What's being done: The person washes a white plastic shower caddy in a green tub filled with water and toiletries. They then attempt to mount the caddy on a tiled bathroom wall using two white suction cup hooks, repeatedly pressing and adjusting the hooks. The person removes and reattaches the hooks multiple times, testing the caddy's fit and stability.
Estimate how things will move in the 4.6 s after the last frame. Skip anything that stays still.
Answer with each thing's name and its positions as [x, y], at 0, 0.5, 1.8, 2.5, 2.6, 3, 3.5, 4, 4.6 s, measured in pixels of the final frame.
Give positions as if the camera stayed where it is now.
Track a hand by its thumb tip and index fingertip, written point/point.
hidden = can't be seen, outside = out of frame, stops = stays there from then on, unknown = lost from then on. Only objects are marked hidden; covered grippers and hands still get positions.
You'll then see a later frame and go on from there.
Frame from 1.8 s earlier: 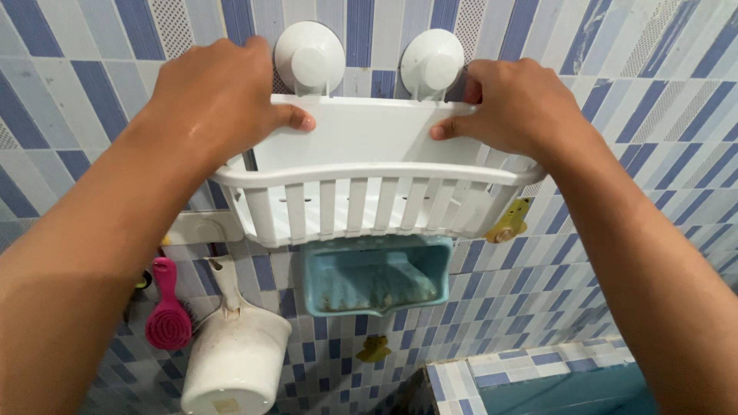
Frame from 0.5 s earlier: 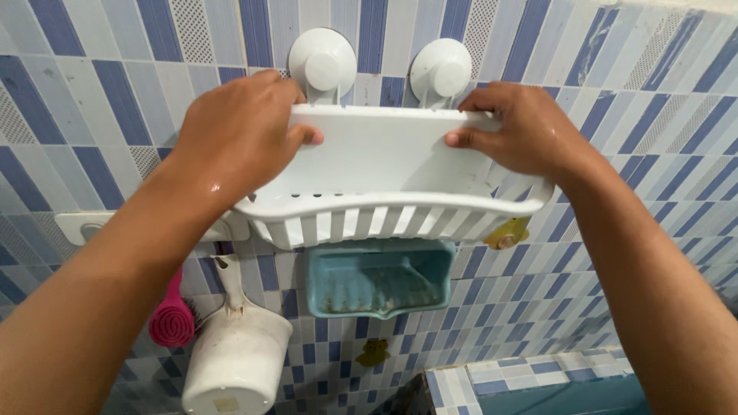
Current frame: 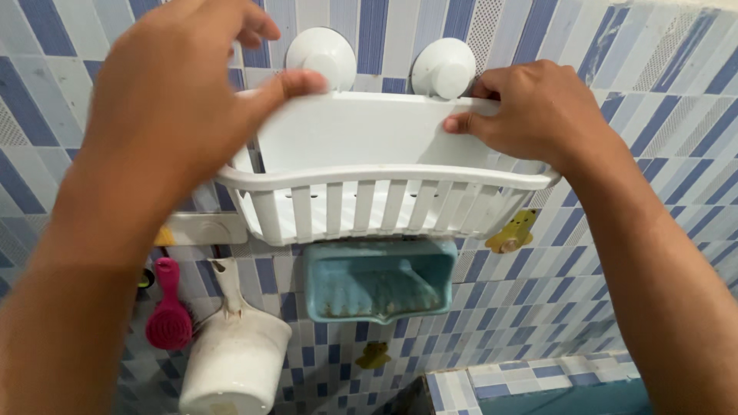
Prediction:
white plastic shower caddy: [386, 168] [373, 167] [376, 165] [375, 180] [375, 184] [364, 209] [408, 252] [410, 244] [386, 182]
left hand: [333, 85]/[278, 25] [364, 244]/[338, 157] [383, 237]/[342, 146] [376, 239]/[339, 176] [369, 246]/[341, 188] [355, 271]/[338, 239] [326, 315]/[309, 277] [302, 277]/[328, 251] [300, 152]/[306, 125]
right hand: [447, 130]/[478, 103] [447, 132]/[491, 106] [447, 172]/[500, 181] [440, 198]/[493, 203] [435, 212]/[486, 213] [426, 267]/[460, 255] [454, 271]/[458, 267] [446, 264]/[450, 250] [460, 237]/[451, 155]

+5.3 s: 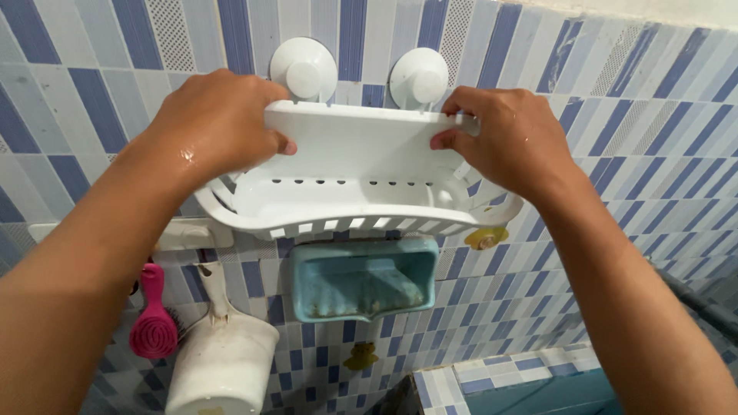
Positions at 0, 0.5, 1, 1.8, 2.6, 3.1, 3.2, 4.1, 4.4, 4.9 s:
white plastic shower caddy: [360, 171] [366, 172] [370, 173] [361, 196] [317, 230] [306, 264] [306, 263] [325, 263] [324, 265] [338, 261]
white suction hook: [419, 81] [419, 81] [419, 81] [419, 81] [419, 81] [406, 95] [404, 94] [412, 92] [406, 92] [408, 98]
left hand: [287, 153]/[284, 115] [288, 155]/[246, 122] [295, 157]/[226, 121] [301, 186]/[244, 174] [316, 288]/[333, 263] [308, 301]/[325, 279] [309, 301]/[326, 278] [331, 293]/[348, 272] [321, 284]/[341, 262] [334, 270]/[369, 247]
right hand: [435, 141]/[445, 116] [428, 131]/[447, 102] [427, 143]/[462, 112] [416, 167]/[451, 144] [409, 164]/[420, 155] [409, 99]/[432, 74] [410, 100]/[433, 76] [402, 92]/[438, 87] [402, 89]/[423, 87] [401, 80]/[412, 72]

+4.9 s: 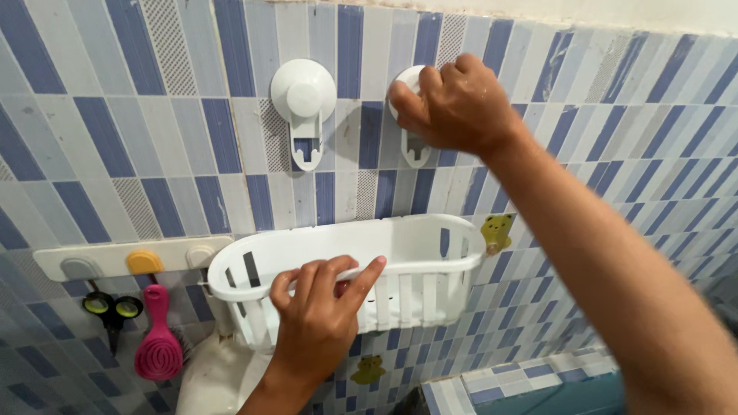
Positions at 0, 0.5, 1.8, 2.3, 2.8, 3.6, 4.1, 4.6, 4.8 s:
white plastic shower caddy: [348, 277] [350, 279] [480, 406] outside outside [451, 357] stops
white suction hook: [412, 113] [414, 112] hidden hidden hidden [426, 76] [410, 94] [415, 107] [417, 110]
left hand: [342, 284]/[377, 260] [347, 283]/[378, 262] outside outside outside [421, 110]/[409, 56] [442, 145]/[402, 67] [434, 146]/[398, 77] [435, 151]/[397, 77]
right hand: [402, 94]/[413, 86] [409, 85]/[412, 71] outside outside outside [418, 76]/[440, 75] [410, 80]/[429, 96] [406, 108]/[427, 99] [429, 120]/[416, 94]

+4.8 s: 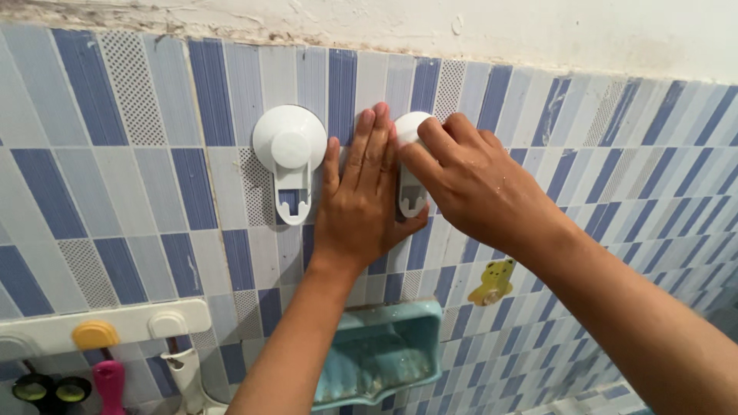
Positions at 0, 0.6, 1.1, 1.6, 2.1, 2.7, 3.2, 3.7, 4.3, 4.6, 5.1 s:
left hand: [431, 201]/[389, 125] [430, 203]/[389, 123] [437, 200]/[390, 122] [442, 205]/[389, 126] [433, 199]/[391, 131] [435, 199]/[392, 136] [432, 191]/[390, 140] [438, 203]/[388, 144] [434, 189]/[389, 148] [434, 195]/[391, 147] [424, 183]/[391, 146]
right hand: [425, 171]/[411, 144] [413, 176]/[418, 129] [421, 179]/[403, 135] [408, 167]/[392, 139] [406, 168]/[413, 131] [407, 164]/[418, 131] [411, 165]/[423, 116] [407, 160]/[403, 138] [409, 164]/[419, 123] [404, 159]/[412, 130] [402, 178]/[417, 119]

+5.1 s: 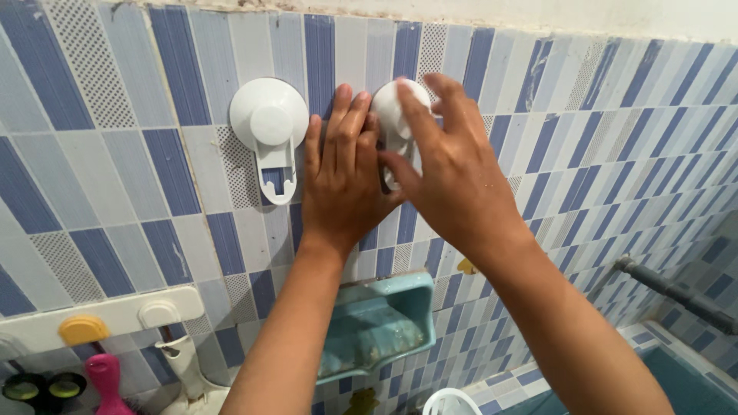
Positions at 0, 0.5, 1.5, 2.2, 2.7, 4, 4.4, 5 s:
left hand: [409, 156]/[374, 119] [420, 160]/[373, 121] [418, 166]/[359, 101] [429, 170]/[364, 100] [426, 167]/[365, 102] [428, 173]/[363, 103] [407, 161]/[363, 105] [428, 178]/[359, 99]
right hand: [387, 150]/[400, 87] [394, 132]/[404, 100] [383, 148]/[399, 96] [389, 124]/[381, 105] [394, 123]/[405, 95] [388, 125]/[402, 103] [388, 126]/[390, 108] [396, 144]/[382, 115]

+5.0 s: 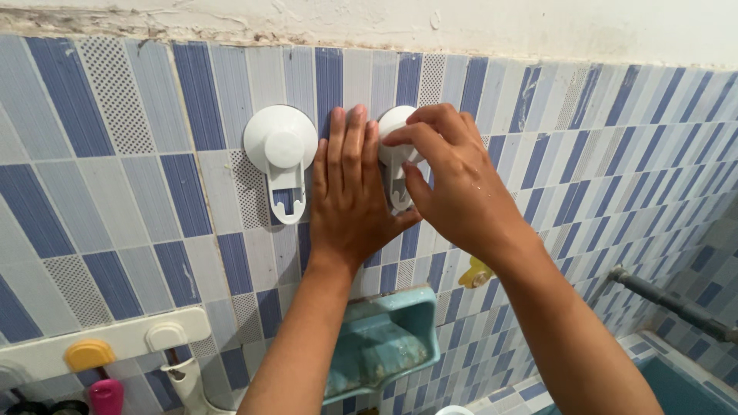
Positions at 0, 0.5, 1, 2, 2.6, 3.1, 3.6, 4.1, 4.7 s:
white suction hook: [399, 154] [400, 155] [404, 154] [484, 205] [486, 241] [481, 254] [485, 259] [470, 260] [465, 277]
white round screw knob: [409, 144] [411, 144] [454, 182] hidden hidden hidden hidden hidden hidden
left hand: [432, 196]/[368, 123] [414, 188]/[370, 127] [425, 187]/[369, 124] [409, 192]/[384, 145] [426, 203]/[415, 149] [418, 205]/[404, 158] [407, 202]/[377, 151] [401, 167]/[399, 123] [425, 153]/[422, 122]
right hand: [404, 165]/[392, 138] [407, 158]/[403, 137] [408, 185]/[438, 190] [475, 227]/[454, 225] [478, 260]/[462, 262] [474, 275]/[459, 273] [478, 277]/[461, 275] [462, 278]/[445, 275] [455, 294]/[438, 297]

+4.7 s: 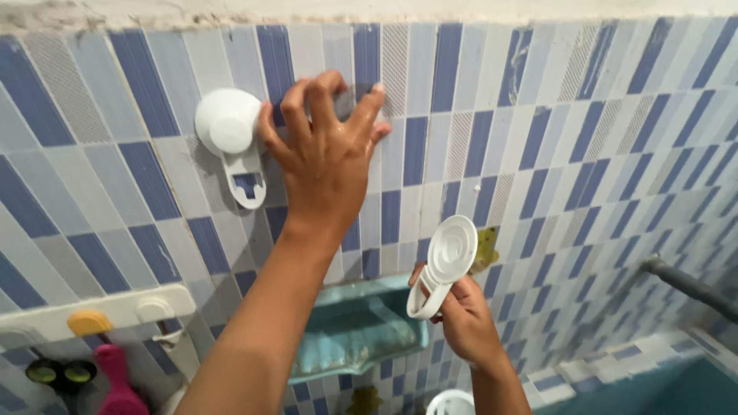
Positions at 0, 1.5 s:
white suction hook: [445, 262] outside
left hand: [390, 129]/[380, 95] outside
right hand: [433, 279]/[415, 282] outside

